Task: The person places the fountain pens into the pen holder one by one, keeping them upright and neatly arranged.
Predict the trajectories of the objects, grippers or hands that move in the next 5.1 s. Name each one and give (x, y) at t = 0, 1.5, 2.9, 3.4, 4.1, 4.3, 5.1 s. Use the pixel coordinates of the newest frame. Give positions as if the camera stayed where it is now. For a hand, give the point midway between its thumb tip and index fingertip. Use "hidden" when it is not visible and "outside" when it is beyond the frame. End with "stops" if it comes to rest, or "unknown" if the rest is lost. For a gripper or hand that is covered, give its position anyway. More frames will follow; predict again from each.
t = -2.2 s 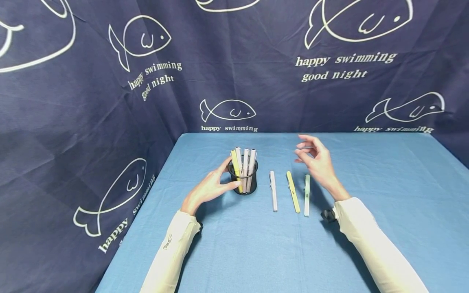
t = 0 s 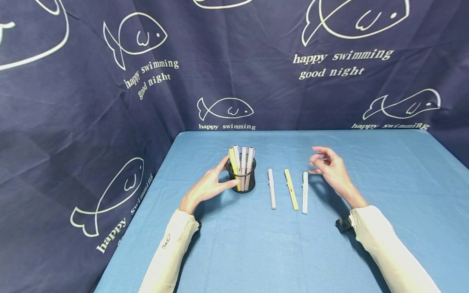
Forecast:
right hand: (316, 154) (316, 165) (312, 173) (309, 175) (306, 177) stops

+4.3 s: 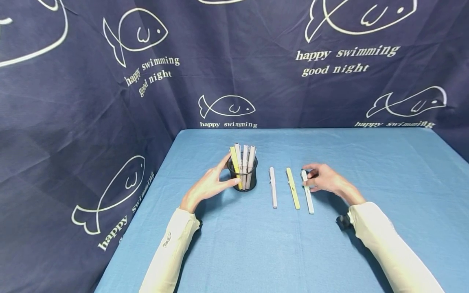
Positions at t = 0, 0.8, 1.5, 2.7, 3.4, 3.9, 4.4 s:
pale mint-white fountain pen: (308, 192) (308, 192) (306, 187) (302, 176) (299, 169) (297, 163) (293, 162)
right hand: (308, 177) (308, 178) (308, 172) (308, 160) (305, 152) (305, 147) (300, 145)

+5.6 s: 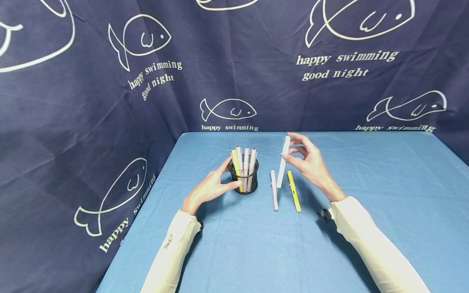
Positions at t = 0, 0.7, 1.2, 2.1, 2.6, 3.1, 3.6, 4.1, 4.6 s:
pale mint-white fountain pen: (283, 162) (279, 160) (275, 158) (268, 157) (265, 155) (262, 153) (261, 150) stops
right hand: (291, 145) (286, 143) (282, 142) (277, 140) (274, 139) (270, 136) stops

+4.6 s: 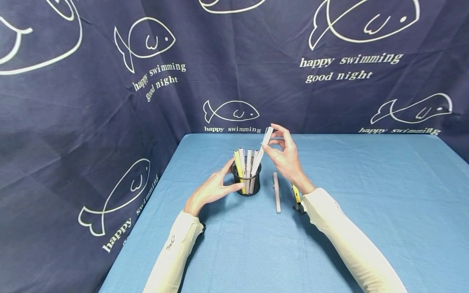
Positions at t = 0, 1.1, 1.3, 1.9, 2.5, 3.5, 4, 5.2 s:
pale mint-white fountain pen: (262, 151) (260, 152) (260, 154) (255, 170) stops
right hand: (271, 135) (268, 137) (268, 138) (276, 138) (290, 141) (300, 148) (300, 153) (301, 162)

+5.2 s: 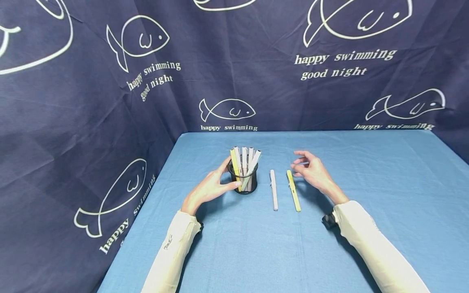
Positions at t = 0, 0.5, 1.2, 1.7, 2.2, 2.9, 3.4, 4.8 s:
yellow fountain pen: (293, 190) (293, 190) (293, 190) (293, 190) (294, 190) (293, 190) (293, 191) (292, 177)
right hand: (297, 159) (298, 163) (298, 168) (297, 170) (295, 173) (292, 177) (292, 178) (297, 163)

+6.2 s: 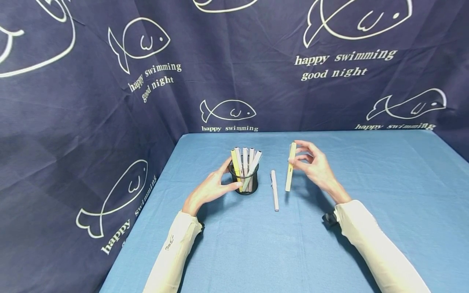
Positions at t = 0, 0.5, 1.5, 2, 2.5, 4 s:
yellow fountain pen: (290, 167) (286, 165) (281, 160) (279, 159) (276, 157) (268, 152)
right hand: (296, 151) (292, 149) (289, 144) (286, 143) (285, 141) (278, 137)

